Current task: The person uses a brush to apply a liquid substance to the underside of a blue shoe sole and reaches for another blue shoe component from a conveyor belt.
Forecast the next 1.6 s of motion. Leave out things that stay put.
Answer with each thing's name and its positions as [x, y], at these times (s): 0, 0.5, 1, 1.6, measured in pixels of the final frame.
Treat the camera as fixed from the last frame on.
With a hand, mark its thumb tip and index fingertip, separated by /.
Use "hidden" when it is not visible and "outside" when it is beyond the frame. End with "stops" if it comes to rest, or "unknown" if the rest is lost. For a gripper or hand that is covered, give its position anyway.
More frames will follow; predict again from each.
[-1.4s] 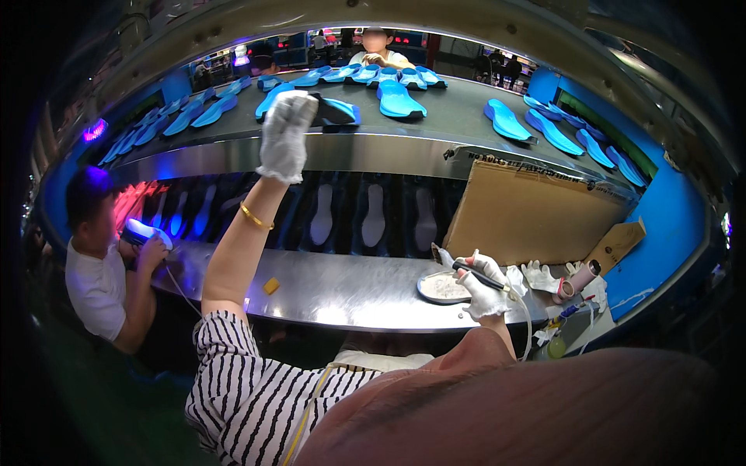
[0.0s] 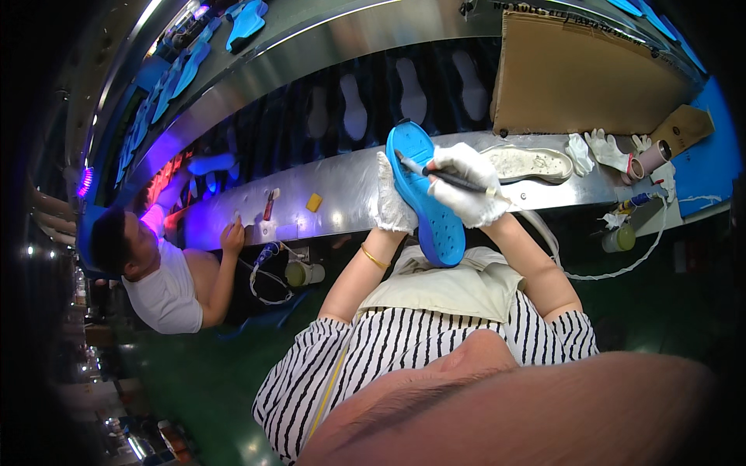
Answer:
blue shoe sole: [424, 192] [427, 199] [404, 152] [391, 125]
black-handled glue brush with hose: [445, 177] [471, 203] [461, 209] [466, 188]
left hand: [373, 157]/[414, 144] [382, 168]/[433, 166] [362, 157]/[429, 138] [350, 148]/[422, 112]
right hand: [436, 181]/[435, 167] [459, 210]/[462, 201] [449, 210]/[449, 203] [459, 199]/[461, 184]

